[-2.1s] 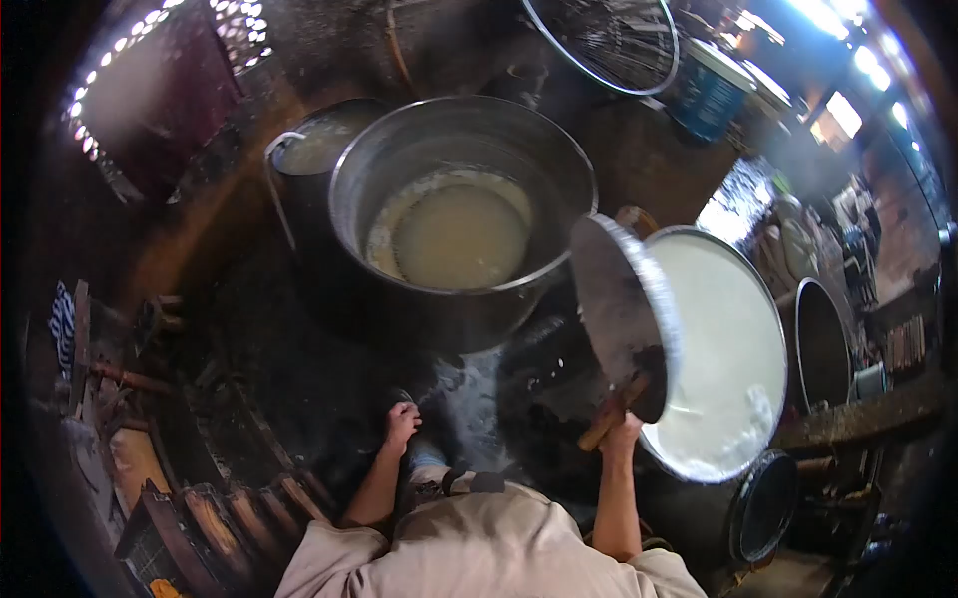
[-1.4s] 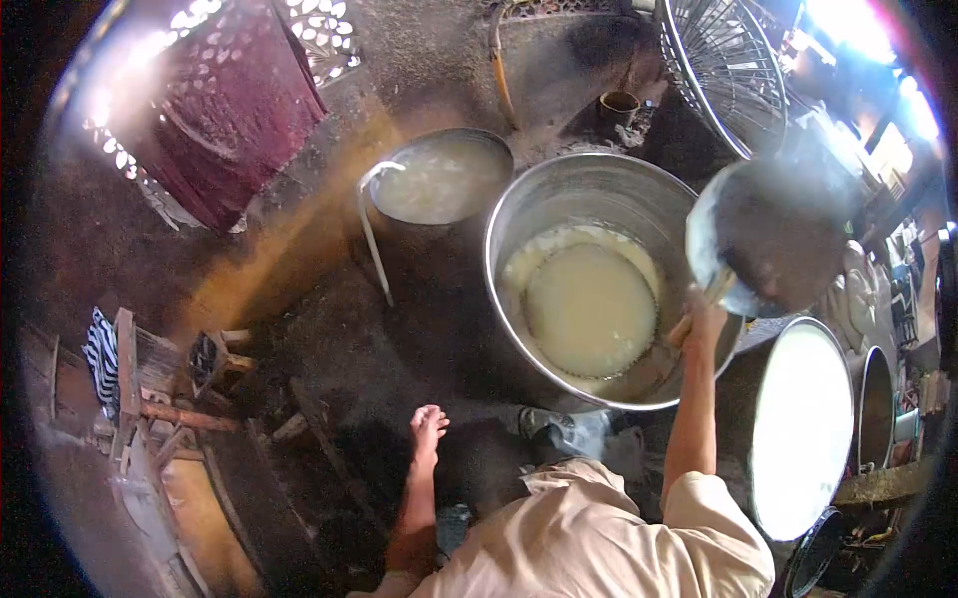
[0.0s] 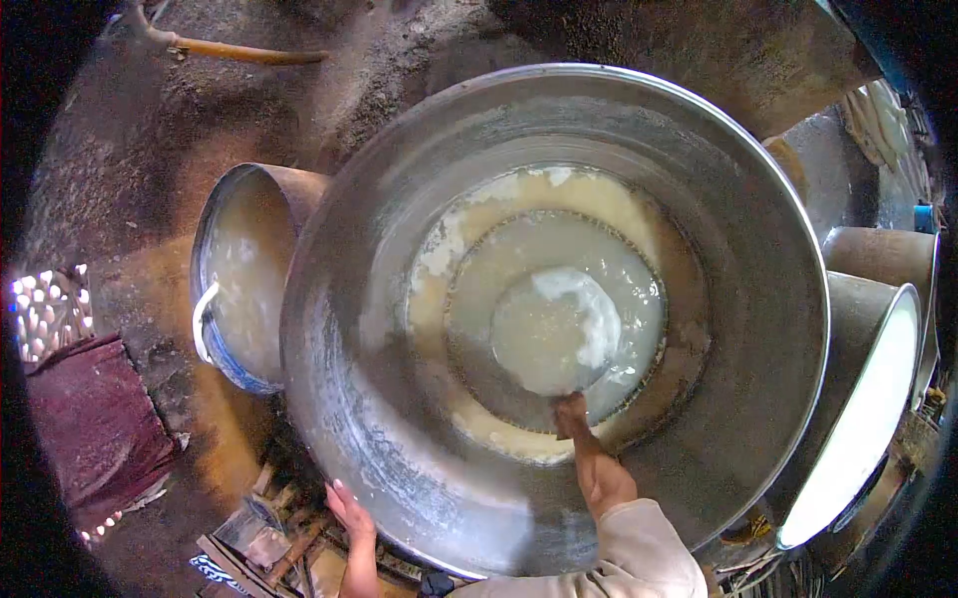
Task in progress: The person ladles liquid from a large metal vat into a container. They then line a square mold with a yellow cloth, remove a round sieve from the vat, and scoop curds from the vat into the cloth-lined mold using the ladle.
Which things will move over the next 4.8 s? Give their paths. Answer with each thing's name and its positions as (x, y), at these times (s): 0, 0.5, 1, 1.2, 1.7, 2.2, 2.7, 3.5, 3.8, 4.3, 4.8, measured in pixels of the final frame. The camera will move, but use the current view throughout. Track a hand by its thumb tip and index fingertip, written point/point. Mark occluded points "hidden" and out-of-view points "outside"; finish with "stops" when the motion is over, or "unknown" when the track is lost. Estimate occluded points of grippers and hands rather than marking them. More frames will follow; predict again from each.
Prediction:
large metal ladle with wooden handle: (555, 335) (564, 432) outside outside (660, 289) (542, 346) (559, 442) (693, 596) (643, 354) (578, 316) (516, 389)
right hand: (556, 396)/(554, 396) (525, 510)/(530, 511) outside outside (684, 362)/(703, 357) (559, 405)/(559, 402) (523, 518)/(527, 519) outside (642, 441)/(646, 440) (609, 370)/(619, 360) (526, 465)/(532, 462)

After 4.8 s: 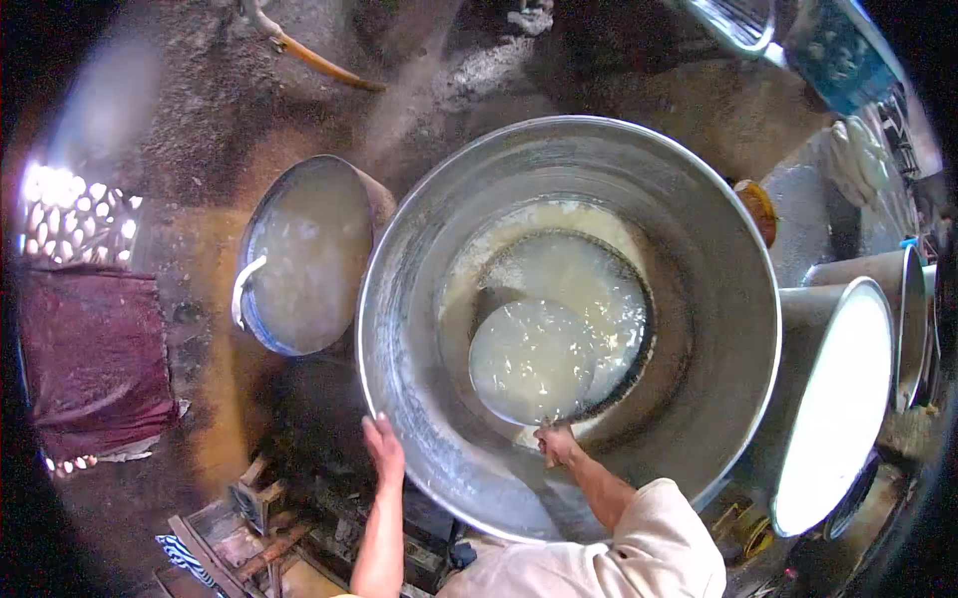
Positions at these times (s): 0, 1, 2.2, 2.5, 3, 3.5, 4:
large metal ladle with wooden handle: (531, 365) (818, 476) (852, 467) (765, 439) (631, 278) (554, 341) (579, 413)
left hand: (383, 415)/(378, 417) (471, 496)/(458, 487) (494, 501)/(476, 495) (421, 466)/(410, 458) (416, 468)/(402, 469) (415, 467)/(400, 468) (413, 471)/(408, 472)
right hand: (536, 434)/(541, 432) (773, 533)/(773, 534) (809, 507)/(808, 512) (714, 532)/(716, 533) (661, 332)/(678, 317) (572, 397)/(571, 393) (613, 493)/(615, 490)

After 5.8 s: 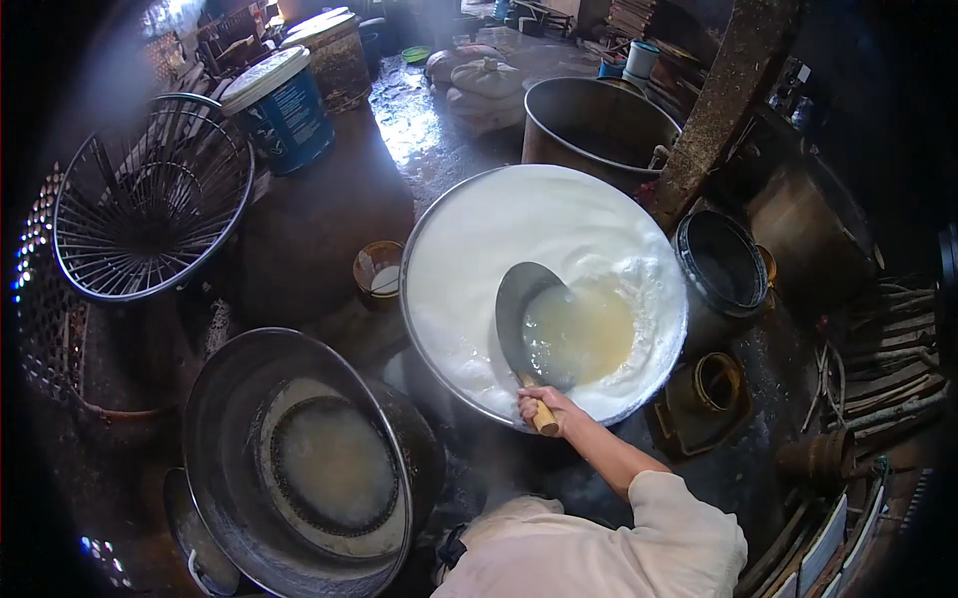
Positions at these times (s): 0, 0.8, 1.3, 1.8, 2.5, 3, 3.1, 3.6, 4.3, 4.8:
large metal ladle with wooden handle: (536, 329) (249, 556) (305, 523) (312, 409) (314, 490) (327, 534) (358, 555) (320, 464) (335, 461) (289, 494)
left hand: outside/(358, 597) outside outside (239, 565)/(248, 570) (235, 562)/(245, 567) (241, 567)/(248, 572) stops
right hand: (520, 390)/(530, 395) outside (335, 563)/(338, 562) (340, 425)/(342, 413) (337, 530)/(338, 530) (342, 590)/(347, 592) (359, 595)/outside (348, 525)/(351, 525) (363, 468)/(364, 464) (312, 543)/(315, 541)

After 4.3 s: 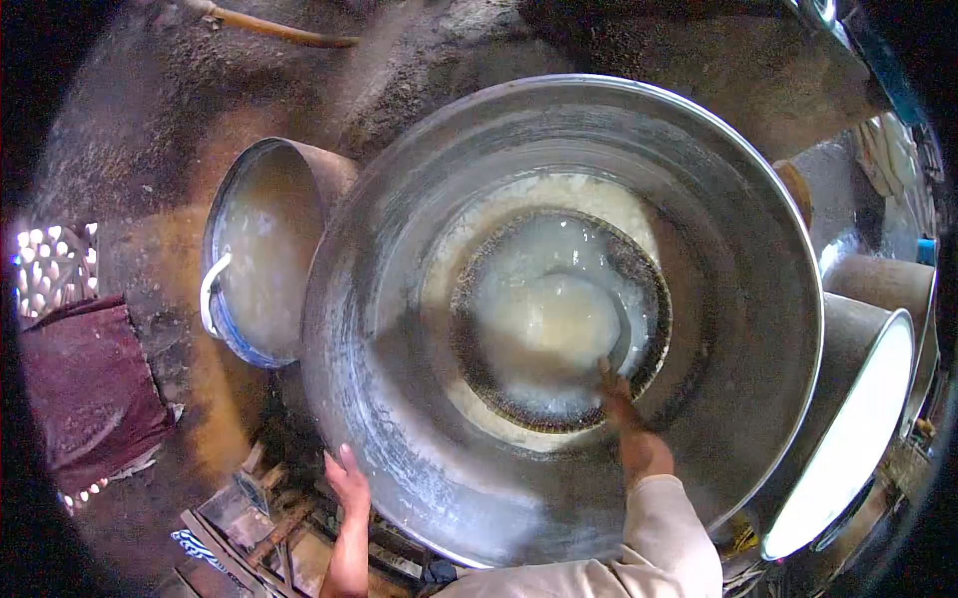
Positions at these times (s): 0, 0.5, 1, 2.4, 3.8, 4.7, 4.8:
large metal ladle with wooden handle: (569, 324) (536, 403) outside (543, 345) (648, 421) (529, 351) (507, 369)
right hand: (603, 377)/(602, 368) (506, 484)/(510, 480) outside (558, 419)/(564, 402) (615, 492)/(618, 493) (518, 432)/(521, 433) (494, 449)/(497, 452)

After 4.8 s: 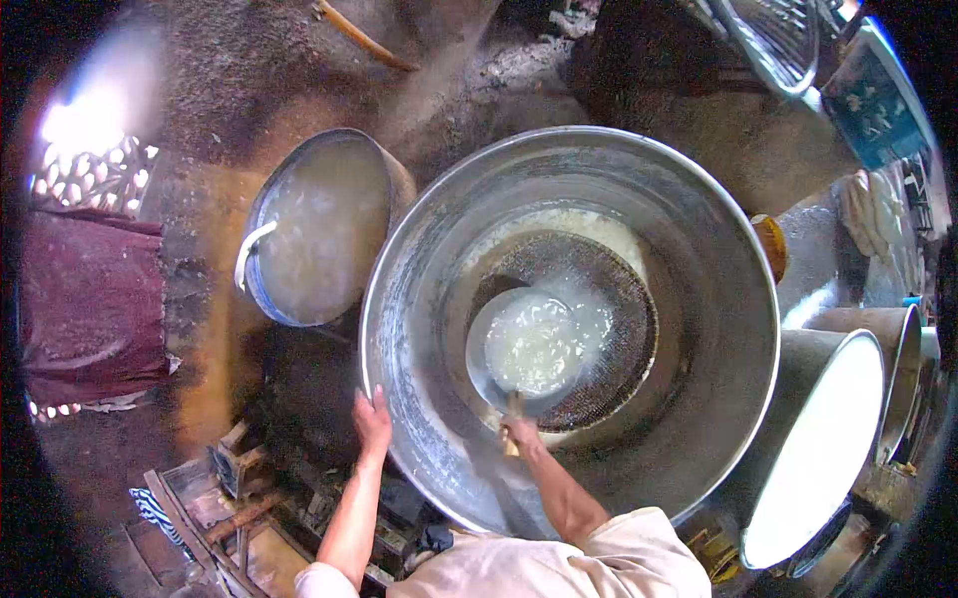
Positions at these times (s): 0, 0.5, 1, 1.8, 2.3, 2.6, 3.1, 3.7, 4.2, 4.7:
large metal ladle with wooden handle: (522, 348) (644, 525) (685, 493) (567, 338) (556, 390) (660, 532) (687, 495) (602, 308) (516, 360) (651, 517)
right hand: (502, 419)/(504, 422) (558, 554)/(560, 559) (601, 536)/(602, 536) (589, 386)/(590, 379) (513, 464)/(514, 467) (568, 558)/(570, 558) (597, 528)/(598, 531) (641, 344)/(648, 340) (491, 427)/(494, 428) (565, 551)/(566, 555)

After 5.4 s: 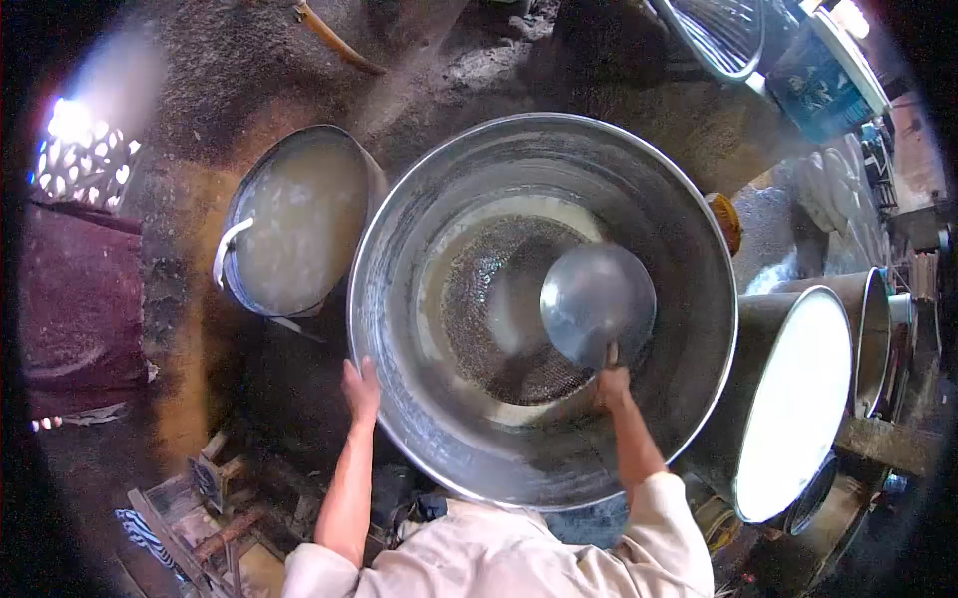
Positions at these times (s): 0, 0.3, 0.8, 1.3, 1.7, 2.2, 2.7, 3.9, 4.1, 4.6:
large metal ladle with wooden handle: (597, 308) (578, 269) (500, 349) (585, 404) (669, 496) (593, 292) (537, 329) (587, 497) (359, 407) (320, 373)
left hand: (368, 358)/(355, 358) (367, 359)/(350, 360) (369, 357)/(357, 359) (368, 357)/(359, 357) (370, 355)/(358, 354) (367, 360)/(349, 359) (371, 357)/(351, 360) (354, 460)/(357, 457) (308, 483)/(308, 477) (288, 535)/(292, 529)
right hand: (600, 367)/(604, 370) (616, 303)/(630, 293) (493, 403)/(493, 404) (540, 477)/(543, 478) (575, 523)/(572, 525) (614, 337)/(620, 342) (551, 374)/(549, 367) (525, 541)/(530, 540) (433, 484)/(444, 477) (315, 363)/(326, 344)

